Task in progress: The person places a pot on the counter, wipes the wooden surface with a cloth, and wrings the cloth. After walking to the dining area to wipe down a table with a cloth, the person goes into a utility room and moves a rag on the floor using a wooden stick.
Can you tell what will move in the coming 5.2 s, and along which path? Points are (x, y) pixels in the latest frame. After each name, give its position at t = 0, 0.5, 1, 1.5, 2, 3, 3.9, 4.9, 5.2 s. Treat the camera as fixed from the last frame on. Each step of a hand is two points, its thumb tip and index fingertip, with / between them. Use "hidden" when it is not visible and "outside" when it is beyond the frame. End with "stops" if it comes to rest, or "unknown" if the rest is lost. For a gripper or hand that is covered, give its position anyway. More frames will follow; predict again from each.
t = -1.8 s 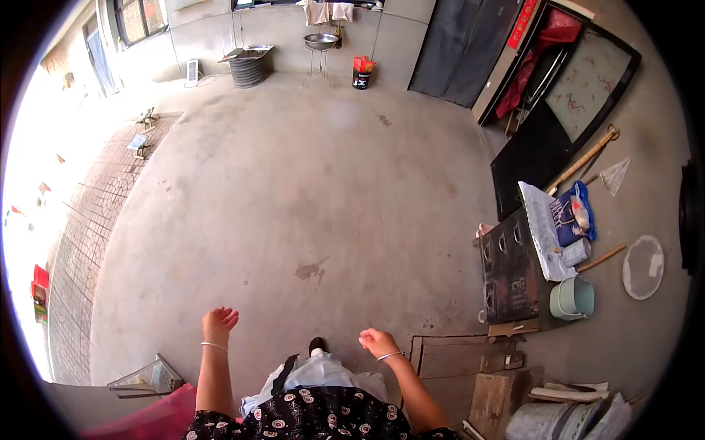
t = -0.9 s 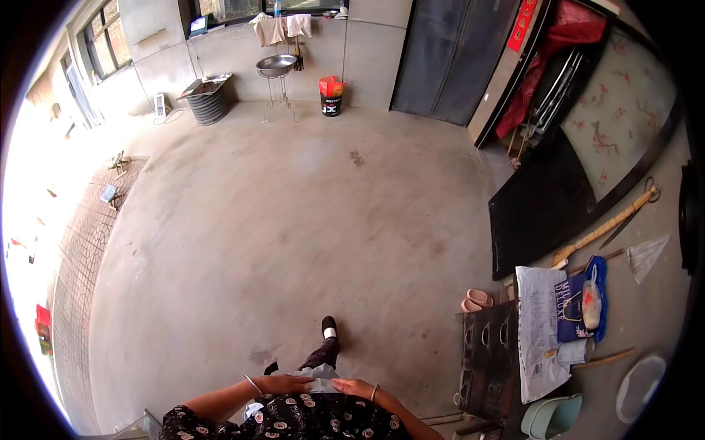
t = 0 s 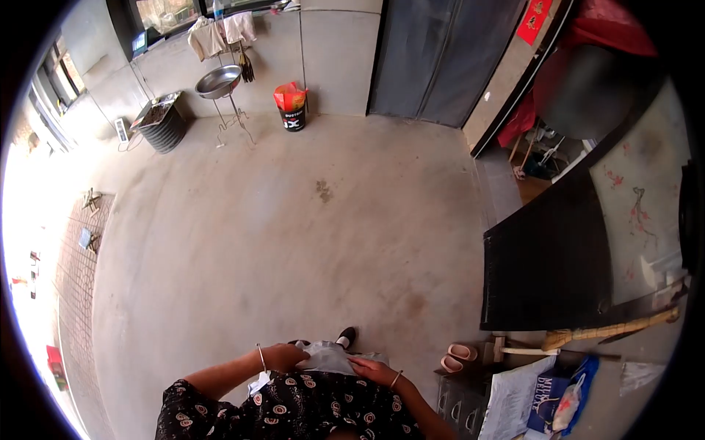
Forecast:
gray mesh door curtain panel: (405, 57) (405, 57) (405, 57) (405, 57) (405, 57) (405, 57) (382, 13) hidden hidden
gray mesh door curtain panel: (468, 63) (468, 63) (468, 63) (468, 63) (468, 63) (478, 8) (486, 23) hidden hidden
left hand: (297, 368)/(307, 360) (343, 233)/(354, 229) (399, 147)/(401, 146) (421, 105)/(422, 105) (431, 64)/(433, 63) (433, 35)/(433, 34) (405, 9)/(402, 3) (380, 32)/(378, 33) (385, 34)/(384, 35)
right hand: (353, 368)/(348, 358) (375, 233)/(370, 232) (422, 157)/(418, 161) (442, 110)/(442, 114) (446, 86)/(445, 89) (440, 22)/(446, 23) (454, 21)/(455, 22) (434, 33)/(435, 35) (427, 25)/(428, 28)

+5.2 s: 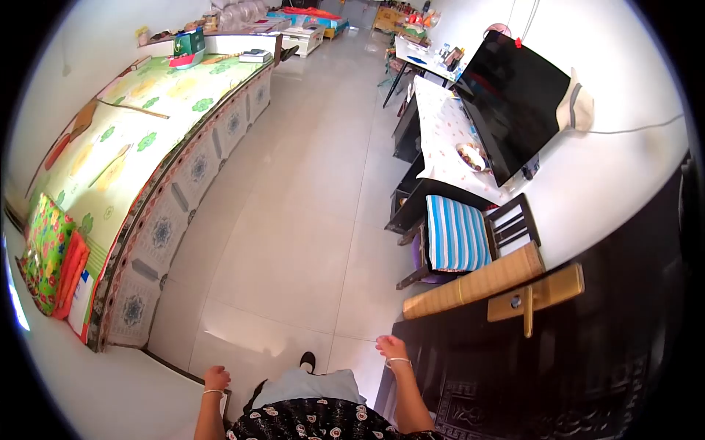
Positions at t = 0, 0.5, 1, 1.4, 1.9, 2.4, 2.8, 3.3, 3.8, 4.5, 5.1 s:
left hand: (226, 375)/(225, 367) (235, 304)/(236, 299) (249, 191)/(250, 192) (271, 183)/(270, 185) (285, 156)/(285, 157) (305, 105)/(304, 108) (325, 102)/(322, 105) (324, 91)/(322, 93) (317, 76)/(315, 79) (342, 70)/(337, 73) (331, 66)/(330, 69)
right hand: (378, 339)/(378, 339) (351, 247)/(351, 250) (349, 197)/(348, 203) (358, 155)/(358, 160) (359, 114)/(358, 119) (362, 103)/(361, 108) (374, 89)/(373, 93) (371, 76)/(369, 80) (361, 70)/(361, 73) (371, 68)/(371, 71) (368, 60)/(368, 63)

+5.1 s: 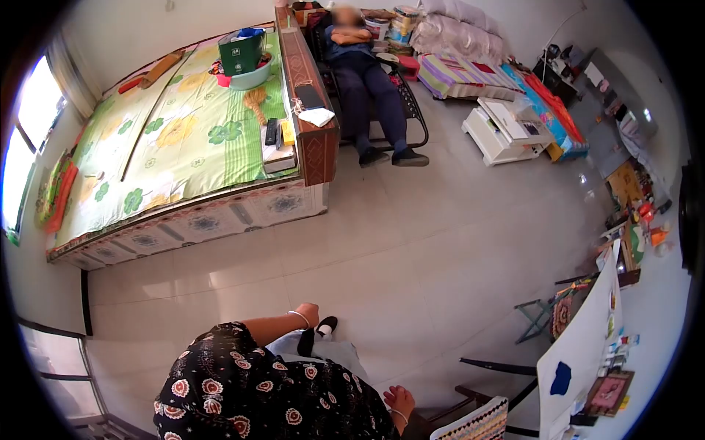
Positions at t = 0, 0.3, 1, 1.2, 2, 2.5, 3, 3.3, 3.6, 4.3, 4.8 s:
left hand: (316, 318)/(313, 316) (328, 285)/(326, 284) (343, 316)/(338, 315) (345, 316)/(337, 315) (345, 297)/(344, 294) (345, 292)/(341, 287) (346, 297)/(343, 293) (350, 298)/(349, 295) (410, 304)/(407, 300) (408, 316)/(402, 320) (419, 315)/(419, 314)
right hand: (402, 387)/(397, 387) (410, 369)/(407, 368) (451, 352)/(446, 352) (448, 352)/(442, 352) (437, 367)/(432, 369) (436, 352)/(432, 346) (429, 346)/(422, 345) (429, 348)/(422, 348) (431, 348)/(426, 345) (415, 348)/(410, 347) (427, 347)/(428, 350)

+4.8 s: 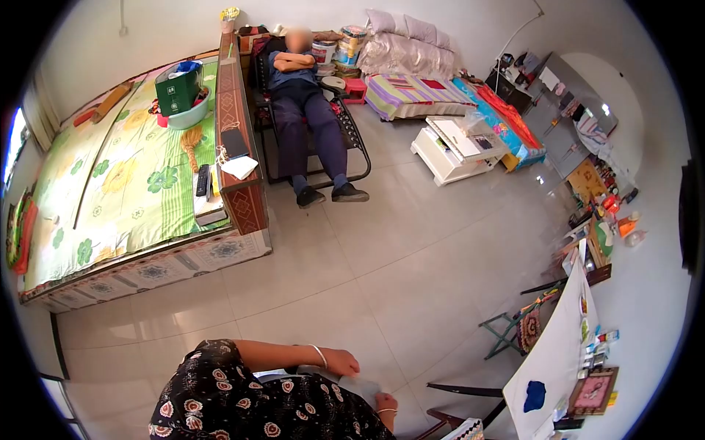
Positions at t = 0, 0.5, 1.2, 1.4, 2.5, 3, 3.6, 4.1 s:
dark blue cloth: (534, 396) (534, 396) (534, 396) (534, 396) (534, 396) (534, 396) (538, 389) (523, 381)
left hand: (355, 377)/(357, 372) (371, 393)/(367, 392) (356, 397)/(355, 397) (369, 396)/(368, 397) (475, 344)/(471, 348) (493, 336)/(489, 338) (506, 349)/(500, 351) (513, 347)/(508, 349)
right hand: (377, 394)/(378, 397) (357, 369)/(364, 355) (347, 367)/(361, 359) (382, 368)/(392, 361) (499, 358)/(511, 356) (531, 377)/(542, 380) (536, 379)/(544, 381) (518, 383)/(528, 377)

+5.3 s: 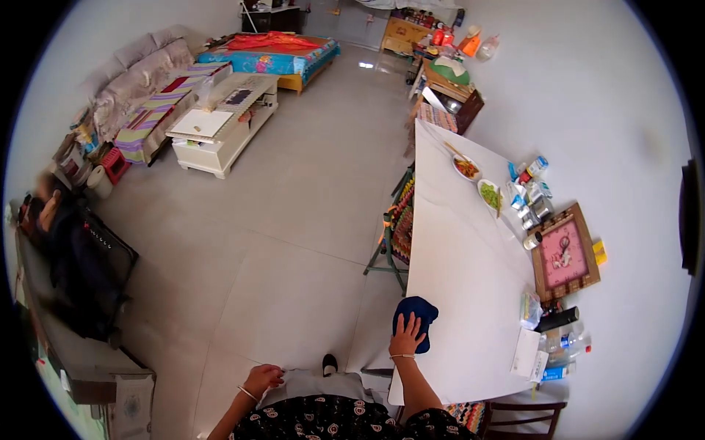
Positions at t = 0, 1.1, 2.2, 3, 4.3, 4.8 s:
dark blue cloth: (414, 321) (446, 328) (422, 368) (430, 352) (437, 333) (444, 315)
left hand: (277, 372)/(280, 370) (302, 369)/(303, 365) (281, 385)/(282, 384) (287, 379)/(287, 378) (291, 378)/(291, 378) (283, 377)/(285, 378)
right hand: (394, 336)/(402, 315) (427, 339)/(443, 326) (395, 382)/(414, 369) (407, 364)/(423, 351) (416, 344)/(432, 330) (428, 324)/(441, 310)

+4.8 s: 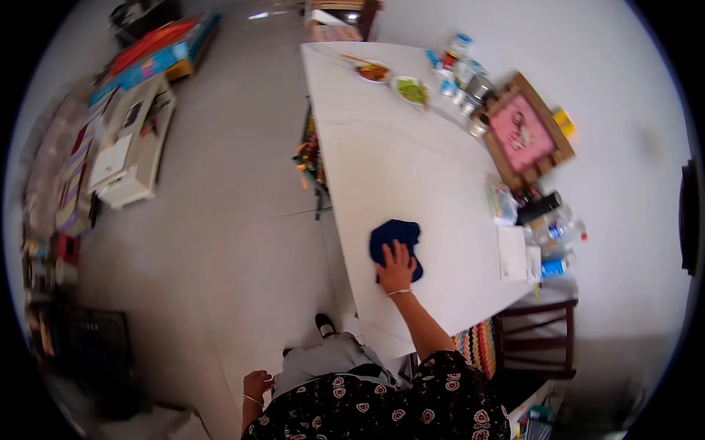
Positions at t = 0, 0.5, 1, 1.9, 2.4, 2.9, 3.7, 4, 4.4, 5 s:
dark blue cloth: (395, 247) (407, 264) hidden hidden hidden hidden hidden hidden hidden hidden
left hand: (263, 373)/(267, 373) (274, 398)/(270, 393) (268, 429)/(265, 428) outside outside outside outside outside outside outside
right hand: (378, 266)/(387, 246) (381, 275)/(394, 257) (277, 351)/(276, 342) (175, 373)/(175, 369) outside/(212, 437) outside outside outside outside unknown

